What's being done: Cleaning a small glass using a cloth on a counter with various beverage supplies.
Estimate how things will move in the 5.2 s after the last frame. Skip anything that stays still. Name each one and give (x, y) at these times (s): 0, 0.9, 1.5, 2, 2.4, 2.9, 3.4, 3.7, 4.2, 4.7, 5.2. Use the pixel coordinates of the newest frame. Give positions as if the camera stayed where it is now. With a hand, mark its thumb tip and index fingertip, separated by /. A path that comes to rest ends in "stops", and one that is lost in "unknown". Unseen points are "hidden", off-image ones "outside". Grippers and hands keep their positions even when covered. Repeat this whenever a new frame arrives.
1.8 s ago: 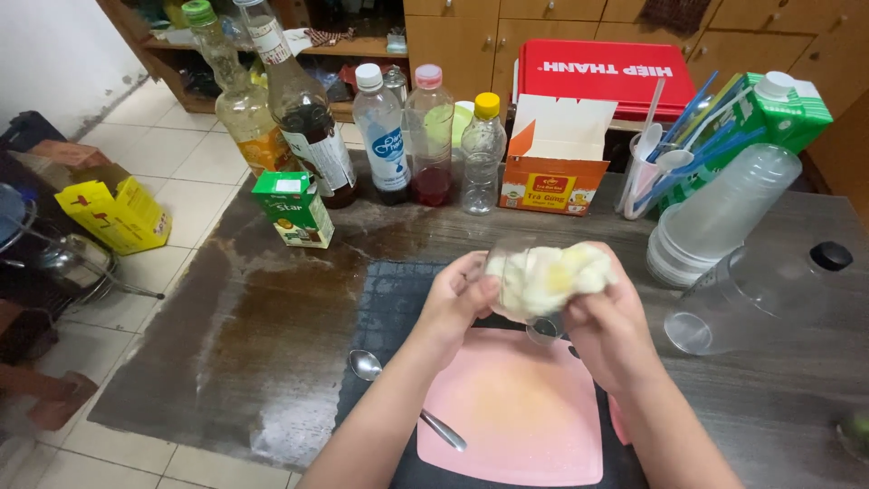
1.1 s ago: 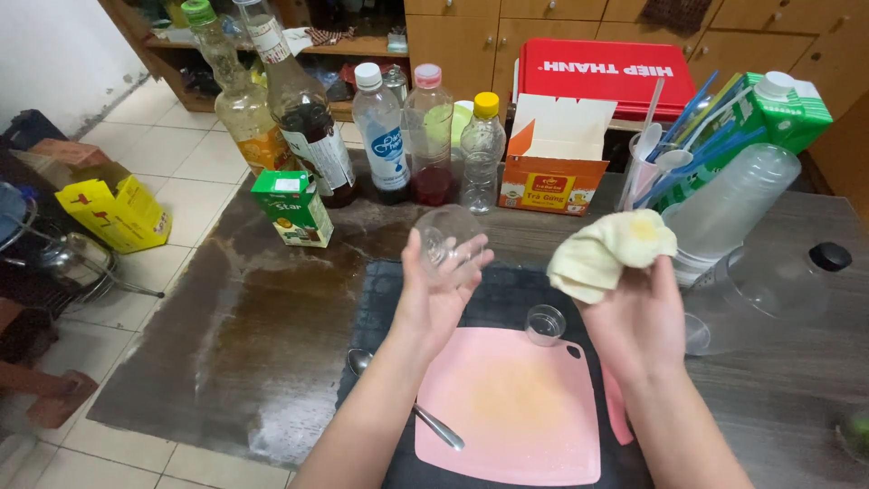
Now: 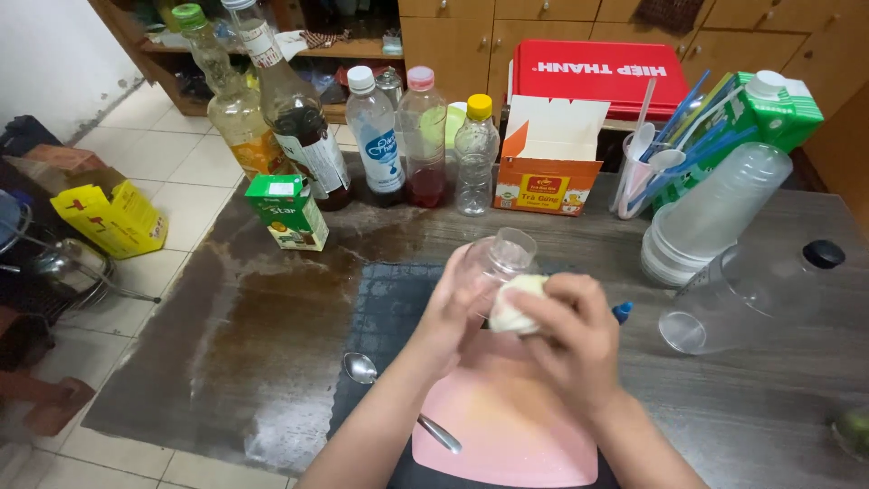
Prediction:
pale yellow cloth: (520, 303) (566, 316) (503, 322) (522, 332) (573, 310) (520, 317) (551, 340) (554, 332) (616, 295) (609, 299) (605, 298)
clear plastic dome lid: (494, 272) (520, 307) (493, 288) (487, 328) (525, 298) (505, 343) (519, 362) (461, 285) (483, 290) (475, 296) (475, 296)
long metal spoon: (415, 414) (415, 414) (415, 414) (415, 414) (415, 414) (415, 414) (415, 414) (415, 414) (415, 414) (415, 414) (405, 453)
left hand: (497, 275)/(496, 242) (473, 263)/(519, 268) (458, 258)/(493, 254) (468, 262)/(489, 275) (482, 265)/(506, 293) (487, 279)/(480, 319) (495, 305)/(495, 357) (409, 237)/(438, 298) (468, 261)/(460, 282) (441, 286)/(444, 269) (385, 405)/(394, 404)
right hand: (527, 316)/(519, 299) (574, 322)/(570, 292) (498, 324)/(495, 292) (511, 324)/(483, 286) (574, 272)/(573, 246) (525, 321)/(501, 290) (535, 300)/(511, 305) (554, 290)/(525, 268) (629, 251)/(605, 234) (620, 256)/(595, 240) (614, 260)/(589, 242)

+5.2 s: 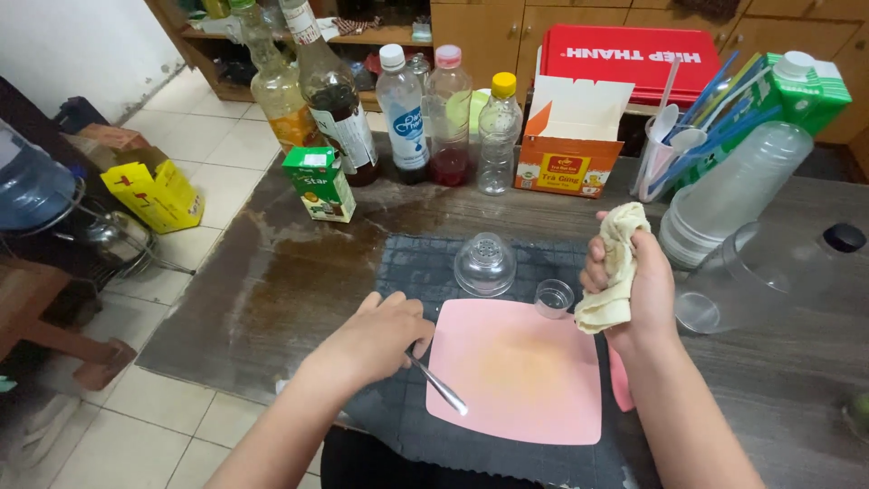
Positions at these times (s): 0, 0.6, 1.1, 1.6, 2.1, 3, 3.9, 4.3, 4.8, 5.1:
pale yellow cloth: (615, 268) (536, 277) (582, 244) (546, 308) (586, 264) (594, 258) (556, 247) (575, 238) (565, 240) (589, 231)
long metal spoon: (418, 367) (529, 242) (568, 273) (517, 245) (630, 185) (583, 231) (518, 248) (519, 243) (517, 237) (533, 234)
left hand: (401, 360)/(409, 359) (494, 275)/(506, 255) (502, 310)/(509, 299) (491, 277)/(494, 265) (560, 295)/(543, 292) (539, 304)/(529, 324) (532, 280)/(532, 311) (526, 277)/(537, 308) stops
right hand: (626, 230)/(602, 214) (530, 292)/(549, 266) (579, 255)/(587, 230) (535, 307)/(503, 270) (576, 257)/(567, 238) (602, 247)/(592, 242) (561, 258)/(567, 243) (595, 246)/(598, 236) (582, 250)/(586, 242) (595, 246)/(613, 219)

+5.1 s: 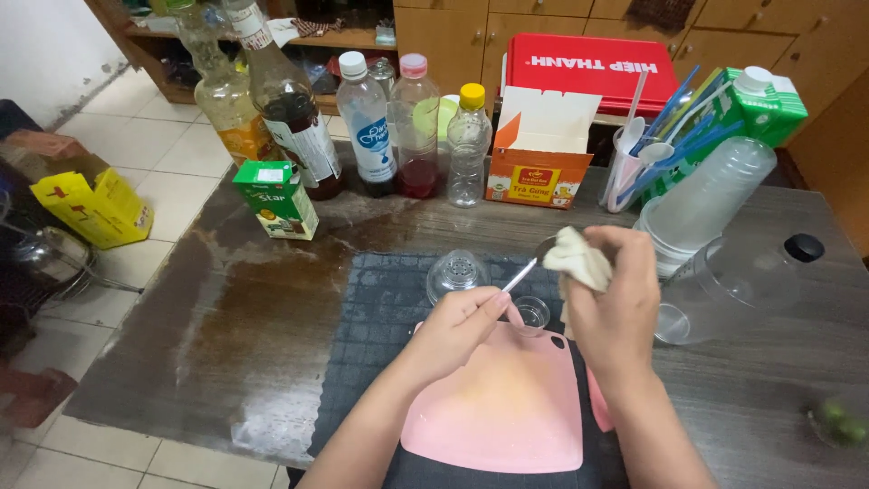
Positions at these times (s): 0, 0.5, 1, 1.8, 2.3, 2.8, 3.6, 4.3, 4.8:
pale yellow cloth: (577, 261) (618, 344) (652, 388) (652, 388) (652, 388) (640, 378) (617, 243) (570, 208) (541, 174)
long metal spoon: (521, 276) (498, 246) (563, 315) (742, 61) hidden hidden hidden hidden hidden
open orange tea box: (539, 162) (539, 162) (539, 162) (539, 162) (539, 162) (539, 162) (548, 159) (463, 63) (220, 316)
left hand: (501, 295)/(518, 322) (485, 275)/(508, 302) (538, 332)/(533, 368) (501, 290)/(521, 284) (481, 282)/(507, 283) (492, 300)/(451, 228) (524, 160)/(533, 150) (421, 167)/(428, 155) (174, 480)/(202, 414)
right hand: (572, 261)/(590, 235) (604, 349)/(605, 331) (635, 327)/(627, 318) (748, 44)/(757, 44) (685, 99)/(677, 72) (639, 426)/(642, 354) (599, 279)/(612, 226) (572, 235)/(549, 217) (553, 202)/(517, 186)

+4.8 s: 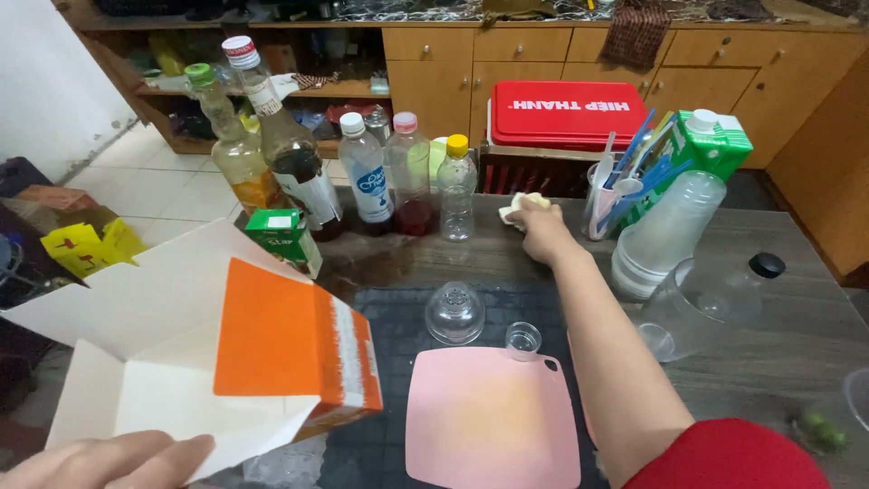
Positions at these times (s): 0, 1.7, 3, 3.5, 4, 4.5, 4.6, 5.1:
pale yellow cloth: (523, 209) hidden (690, 419) (690, 419) (628, 394) (451, 389) (451, 384) (417, 397)
small clear measuring cup: (523, 340) (523, 340) (512, 340) (462, 406) (436, 389) (428, 384) (424, 382) (412, 383)
open orange tea box: (231, 353) (545, 193) (537, 197) stops
left hand: outside/(214, 449) (535, 193)/(539, 191) (361, 473)/(367, 455) (477, 429)/(465, 378) (458, 399)/(443, 378) (444, 398)/(450, 351) (435, 392)/(440, 350) (390, 363)/(422, 378)

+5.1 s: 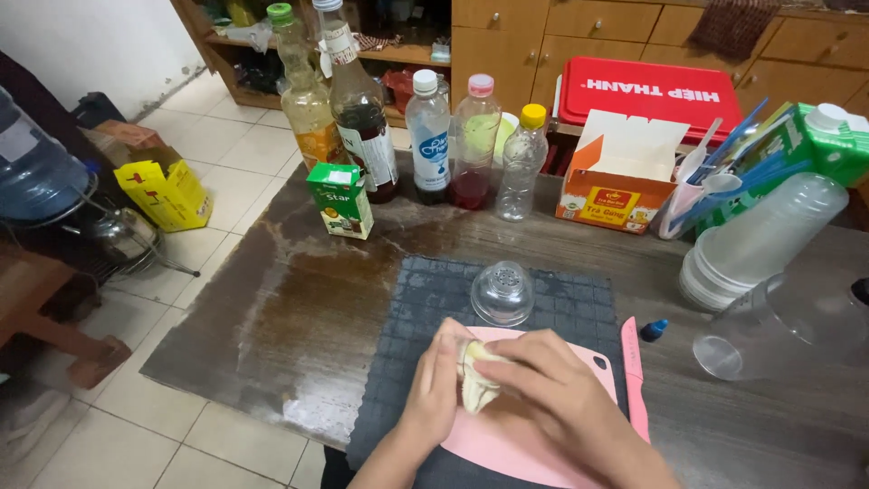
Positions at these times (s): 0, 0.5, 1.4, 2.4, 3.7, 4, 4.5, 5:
pale yellow cloth: (479, 375) (501, 384) (494, 359) (588, 312) (386, 235) (398, 258) (402, 352) (539, 463)
small clear measuring cup: (466, 359) (470, 367) (470, 343) (249, 315) (231, 316) stops
left hand: (445, 336)/(472, 356) (470, 366)/(480, 365) (460, 342)/(491, 320) (271, 323)/(239, 300) (380, 261)/(378, 227) (363, 285)/(387, 262) (377, 366)/(399, 371) (509, 474)/(514, 383)
right hand: (497, 395)/(481, 366) (509, 381)/(498, 364) (517, 365)/(508, 349) (592, 309)/(577, 315) (534, 341)/(497, 348) (538, 339)/(506, 347) (539, 344)/(511, 348) (527, 485)/(519, 434)

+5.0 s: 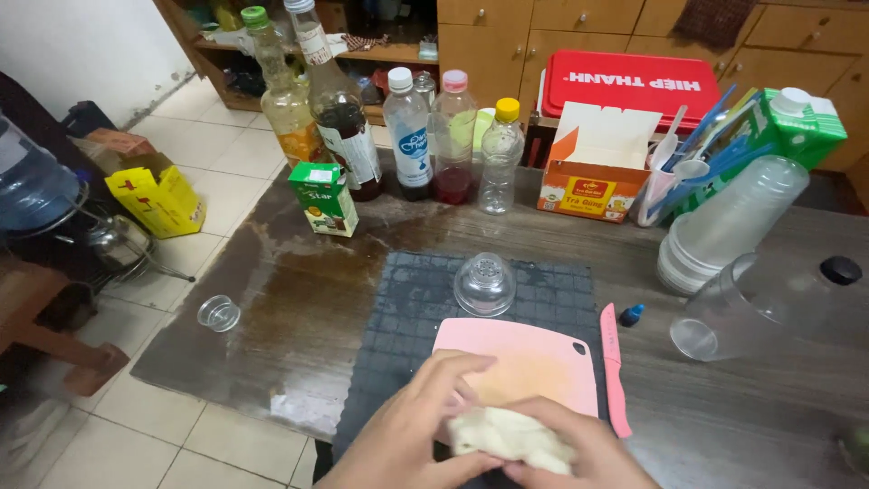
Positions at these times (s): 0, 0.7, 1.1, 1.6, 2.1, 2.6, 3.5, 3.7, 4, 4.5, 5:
pale yellow cloth: (509, 439) (624, 398) (624, 402) (630, 366) (511, 326) (412, 329) (396, 389) (409, 418) (448, 459) (558, 400) (526, 341)
pink cutting board: (516, 376) (516, 376) (516, 376) (512, 400) (474, 398) (477, 401) (480, 368) (476, 367) (475, 375) (466, 398) (472, 405)
left hand: (482, 451)/(487, 366) (390, 326)/(413, 327) (406, 328)/(423, 327) (428, 357)/(448, 345) (408, 354)/(433, 340) (392, 349)/(416, 355) (393, 341)/(415, 340) (396, 343)/(422, 344) (400, 345)/(426, 341) (401, 349)/(425, 343) (401, 352)/(425, 357)
right hand: (505, 464)/(498, 417) (625, 397)/(609, 361) (623, 402)/(612, 365) (628, 377)/(628, 346) (531, 373)/(515, 329) (427, 365)/(411, 330) (400, 423)/(385, 411) (424, 451)/(399, 438) (461, 487)/(443, 485) (581, 412)/(563, 398) (538, 375)/(518, 346)

